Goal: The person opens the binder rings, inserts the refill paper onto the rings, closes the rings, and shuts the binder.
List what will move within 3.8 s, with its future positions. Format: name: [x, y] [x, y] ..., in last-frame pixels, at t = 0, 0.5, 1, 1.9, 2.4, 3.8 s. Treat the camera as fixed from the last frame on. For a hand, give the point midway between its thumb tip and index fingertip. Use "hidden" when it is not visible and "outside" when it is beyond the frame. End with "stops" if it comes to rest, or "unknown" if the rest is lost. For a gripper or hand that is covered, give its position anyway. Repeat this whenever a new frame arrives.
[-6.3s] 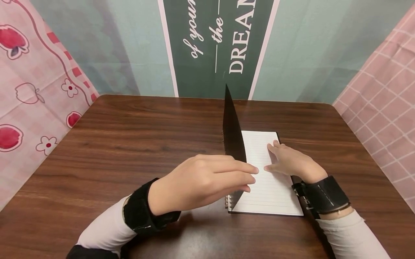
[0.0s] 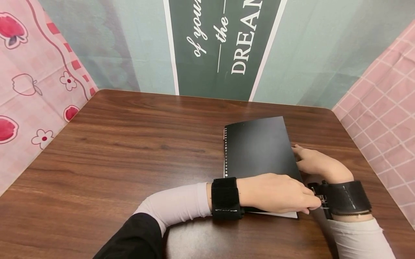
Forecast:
black ring binder: [261, 164] [260, 165] [258, 166] [256, 167] [256, 166] [254, 171]
left hand: [311, 216] [311, 218] [307, 221] [303, 224] [303, 226] [232, 132]
right hand: [298, 156] [299, 156] [298, 156] [299, 155] [298, 155] [281, 151]

